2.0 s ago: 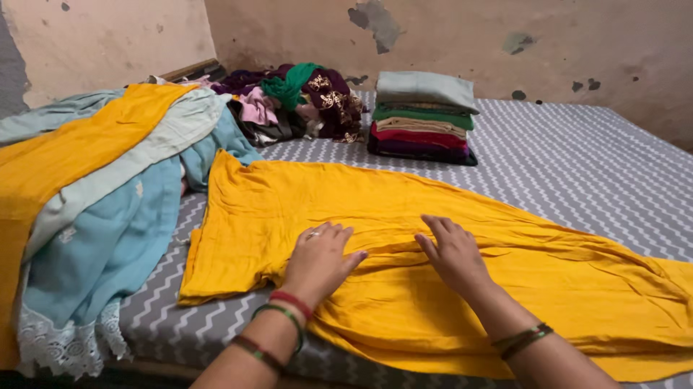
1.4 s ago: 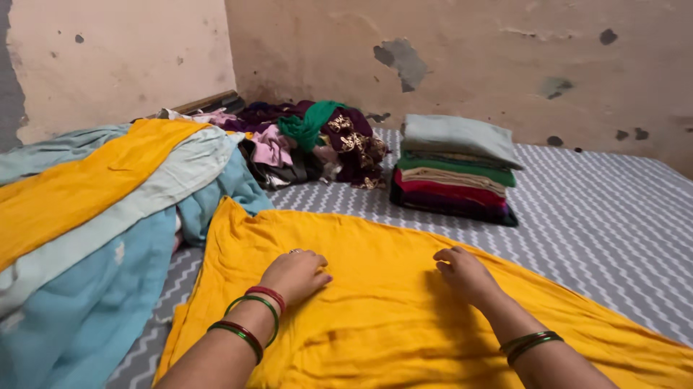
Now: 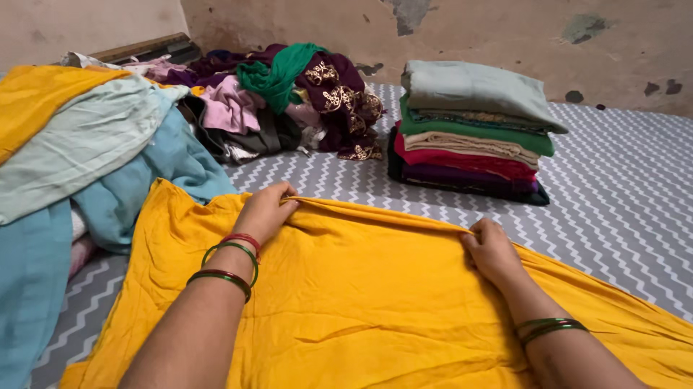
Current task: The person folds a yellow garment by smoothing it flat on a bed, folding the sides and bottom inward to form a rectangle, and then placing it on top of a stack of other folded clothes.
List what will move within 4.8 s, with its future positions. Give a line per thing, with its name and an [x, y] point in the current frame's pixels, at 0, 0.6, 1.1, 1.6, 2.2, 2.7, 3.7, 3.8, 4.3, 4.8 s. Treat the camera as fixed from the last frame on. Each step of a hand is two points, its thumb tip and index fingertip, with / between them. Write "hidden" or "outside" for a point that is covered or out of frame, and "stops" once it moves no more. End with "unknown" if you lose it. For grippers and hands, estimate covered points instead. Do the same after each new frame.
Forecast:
yellow salwar trousers: [368, 303] [375, 295] [386, 317] outside outside outside outside outside outside outside
left hand: [296, 203]/[292, 196] [296, 206]/[291, 201] [284, 207]/[278, 201] outside outside outside outside outside outside/[640, 378] outside/[643, 377]
right hand: [463, 235]/[472, 238] [468, 236]/[470, 233] [492, 236]/[491, 235] outside outside outside outside outside outside outside

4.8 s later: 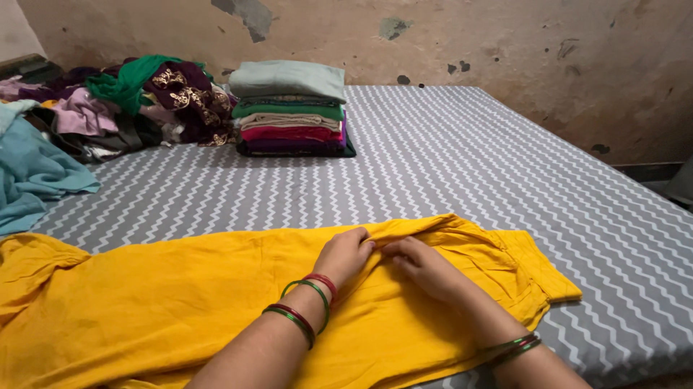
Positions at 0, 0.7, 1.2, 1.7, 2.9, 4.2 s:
yellow salwar trousers: [265, 292] [265, 290] [273, 291] [273, 287] [254, 324] [228, 335]
left hand: [372, 242]/[366, 241] [363, 234]/[361, 229] [388, 266]/[393, 243] [393, 278]/[400, 263] [235, 367]/[239, 355] outside
right hand: [393, 262]/[384, 252] [391, 265]/[385, 257] [409, 247]/[411, 232] [428, 218]/[431, 208] [299, 335]/[293, 327] [235, 363]/[246, 327]

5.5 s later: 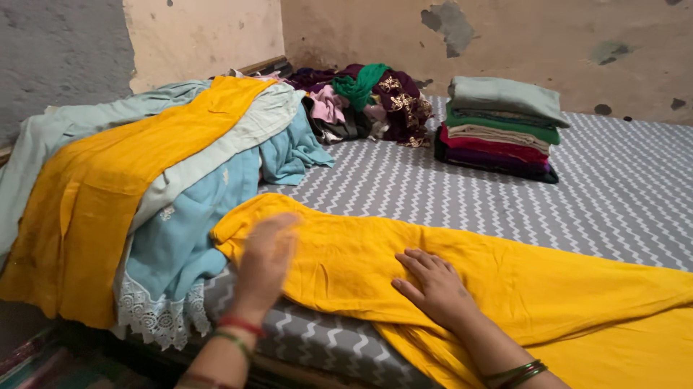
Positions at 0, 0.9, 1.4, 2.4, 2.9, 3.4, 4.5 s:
yellow salwar trousers: [487, 286] [482, 289] [486, 294] [486, 295] [541, 320] [611, 323] [614, 307]
left hand: [294, 240]/[294, 222] [253, 294]/[259, 252] [248, 251]/[252, 235] [276, 218]/[287, 221] [460, 187]/[482, 193] [562, 337]/[556, 311] [508, 229]/[501, 220]
right hand: [397, 285]/[401, 256] [398, 284]/[401, 255] [399, 284]/[401, 257] [399, 285]/[400, 259] [571, 232]/[512, 234] [566, 290]/[543, 300] outside

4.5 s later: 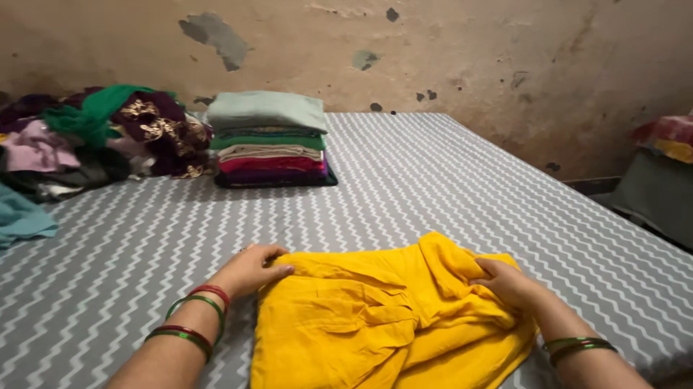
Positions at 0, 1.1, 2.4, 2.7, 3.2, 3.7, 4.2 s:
yellow salwar trousers: [395, 313] [391, 308] [407, 322] [408, 320] [410, 326] [405, 367] [407, 369]
left hand: [289, 269]/[286, 256] [291, 259]/[285, 260] [267, 271]/[249, 253] [275, 286]/[281, 279] [261, 307]/[259, 289] outside outside
right hand: [466, 279]/[457, 265] [475, 276]/[473, 280] [345, 337]/[332, 319] outside outside outside outside

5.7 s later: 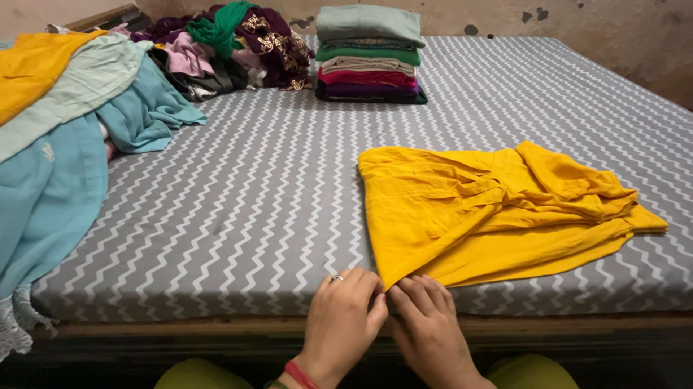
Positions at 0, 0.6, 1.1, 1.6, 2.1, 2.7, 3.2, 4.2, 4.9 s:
yellow salwar trousers: [489, 213] [487, 212] [490, 213] [497, 221] [485, 226] [478, 220] [478, 222] [332, 222] [369, 239]
left hand: [383, 297]/[375, 295] [399, 292]/[400, 284] [350, 181]/[344, 181] [365, 176]/[367, 163] [359, 188]/[346, 183] [370, 233]/[349, 200] [363, 182]/[364, 192] [237, 139]/[248, 128] [376, 170]/[374, 149]
right hand: [392, 323]/[393, 288] [405, 272]/[412, 267] [356, 231]/[354, 216] [357, 239]/[355, 226] [388, 169]/[384, 168] [355, 177]/[352, 177] [424, 156]/[437, 135] [250, 188]/[263, 178] [413, 164]/[393, 187]

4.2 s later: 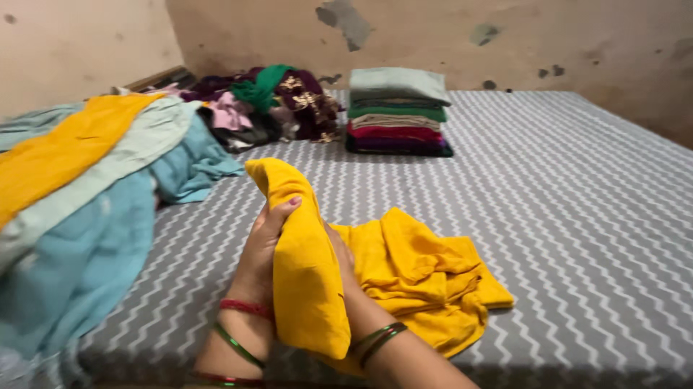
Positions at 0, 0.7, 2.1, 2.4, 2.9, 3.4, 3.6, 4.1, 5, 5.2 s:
yellow salwar trousers: [374, 276] [408, 292] [398, 174] [403, 245] [395, 259] [398, 248] [398, 247] [400, 249] [407, 256] [401, 258]
left hand: [294, 200]/[302, 188] [417, 227]/[413, 204] [321, 180]/[332, 172] [321, 209]/[338, 210] [328, 210]/[338, 211] [316, 205]/[321, 206] [316, 203]/[319, 201] [354, 223]/[354, 215] [404, 227]/[394, 202] [399, 244]/[380, 212]
right hand: [296, 240]/[305, 228] [450, 219]/[429, 239] [434, 159]/[418, 132] [426, 287]/[398, 258] [399, 189]/[395, 188] [393, 201]/[397, 205] [394, 203]/[397, 208] [398, 204]/[398, 203] [435, 206]/[434, 196] [428, 222]/[433, 205]

